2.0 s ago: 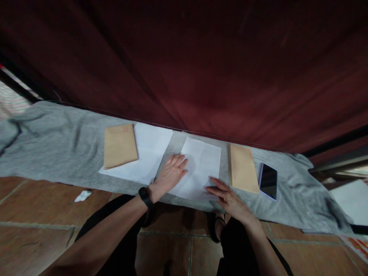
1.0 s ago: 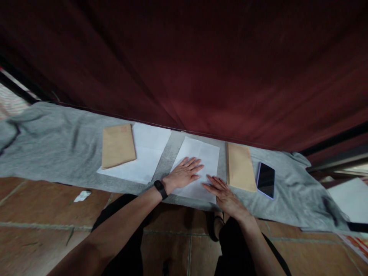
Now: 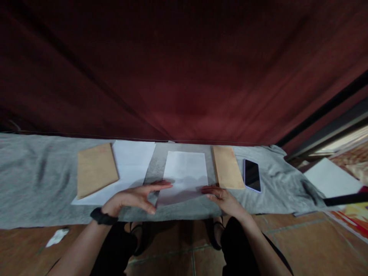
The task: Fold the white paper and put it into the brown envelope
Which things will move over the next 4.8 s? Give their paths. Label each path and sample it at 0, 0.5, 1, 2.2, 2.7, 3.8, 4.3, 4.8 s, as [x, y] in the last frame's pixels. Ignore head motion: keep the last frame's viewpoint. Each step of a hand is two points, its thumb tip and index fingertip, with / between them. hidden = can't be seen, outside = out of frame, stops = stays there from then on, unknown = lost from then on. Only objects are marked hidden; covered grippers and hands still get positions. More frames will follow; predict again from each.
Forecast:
white paper sheet: [184, 176] [186, 173] [185, 171] [179, 183] stops
left hand: [156, 215]/[171, 188] [169, 179]/[169, 183] [171, 171]/[170, 173] [159, 187]/[157, 188] [159, 182]/[158, 183] [160, 178]/[157, 179] [160, 178]/[158, 178] [185, 179]/[181, 168]
right hand: [208, 196]/[201, 194] [207, 183]/[211, 193] [206, 176]/[205, 180] [202, 183]/[202, 186] [201, 179]/[204, 183] [201, 175]/[204, 173] [178, 185]/[179, 174] [183, 187]/[179, 174]

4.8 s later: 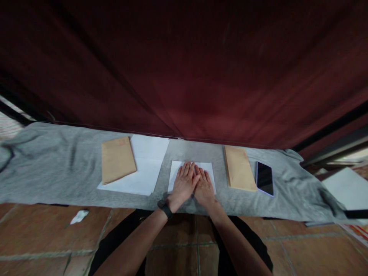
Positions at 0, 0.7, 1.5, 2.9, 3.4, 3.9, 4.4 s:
left hand: [198, 175]/[194, 165] [192, 176]/[184, 164] [189, 181]/[187, 167] [186, 191]/[183, 176] [189, 200]/[187, 182] [190, 187]/[191, 173] [187, 178]/[186, 166]
right hand: [195, 182]/[191, 170] [200, 176]/[202, 166] [205, 178]/[206, 167] [202, 193]/[206, 177] [198, 200]/[202, 183] [199, 187]/[199, 174] [195, 178]/[198, 168]

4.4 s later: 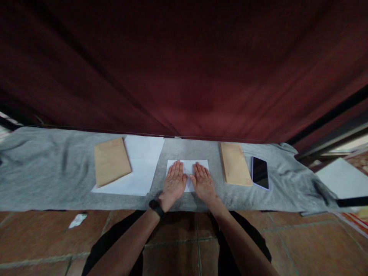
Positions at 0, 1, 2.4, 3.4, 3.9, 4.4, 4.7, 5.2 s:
white paper sheet: [188, 176] [188, 176] [201, 159] [184, 174] [189, 171] [191, 175] stops
left hand: [183, 176]/[182, 165] [187, 173]/[187, 163] [194, 173]/[191, 158] [177, 166]/[184, 167] [175, 167]/[175, 168] [176, 170]/[175, 170] [176, 171]/[172, 164] [192, 180]/[189, 168]
right hand: [191, 176]/[194, 166] [191, 170]/[192, 162] [220, 159]/[217, 162] [208, 163]/[195, 170] [210, 166]/[206, 169] [209, 173]/[209, 175] [212, 172]/[211, 167] [191, 189]/[187, 176]

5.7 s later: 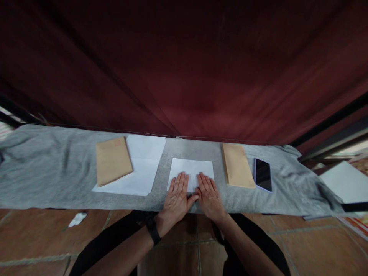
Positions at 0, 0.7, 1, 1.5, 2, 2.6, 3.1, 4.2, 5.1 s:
left hand: [197, 196]/[189, 177] [190, 205]/[195, 188] [190, 203]/[189, 185] [193, 194]/[197, 180] [186, 181]/[184, 168] [192, 176]/[194, 166] [191, 173]/[192, 163] [195, 176]/[198, 164] [187, 173]/[186, 161]
right hand: [199, 190]/[198, 177] [192, 206]/[193, 188] [198, 203]/[202, 186] [203, 190]/[203, 177] [199, 184]/[203, 172] [195, 173]/[195, 164] [195, 171]/[197, 162] [195, 173]/[196, 162] [198, 174]/[200, 163]

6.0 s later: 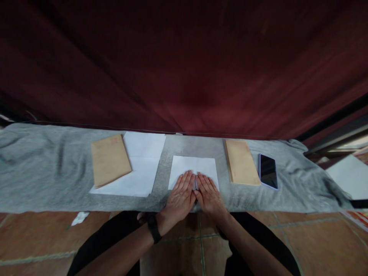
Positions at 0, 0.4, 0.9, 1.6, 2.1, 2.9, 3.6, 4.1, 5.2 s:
left hand: [192, 193]/[196, 177] [194, 197]/[191, 178] [197, 206]/[200, 188] [197, 208]/[198, 188] [194, 209]/[199, 190] [197, 211]/[198, 190] [189, 205]/[188, 186] [200, 182]/[202, 168] [185, 172]/[182, 161]
right hand: [196, 193]/[195, 177] [200, 193]/[204, 176] [202, 191]/[206, 176] [206, 191]/[212, 177] [209, 195]/[214, 181] [212, 201]/[216, 186] [209, 196]/[213, 181] [204, 180]/[203, 168] [206, 171]/[212, 161]

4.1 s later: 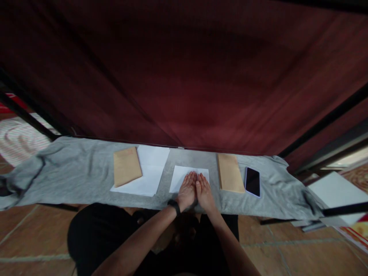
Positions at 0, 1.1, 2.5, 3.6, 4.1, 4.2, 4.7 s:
left hand: [195, 187]/[197, 176] [184, 179]/[181, 170] [187, 183]/[189, 173] [191, 189]/[193, 179] [188, 192]/[188, 180] [186, 192]/[185, 180] [181, 194]/[179, 180]
right hand: [197, 184]/[198, 176] [201, 178]/[205, 171] [195, 182]/[196, 174] [194, 187]/[194, 178] [194, 189]/[195, 179] [195, 189]/[198, 178] [198, 192]/[204, 181]

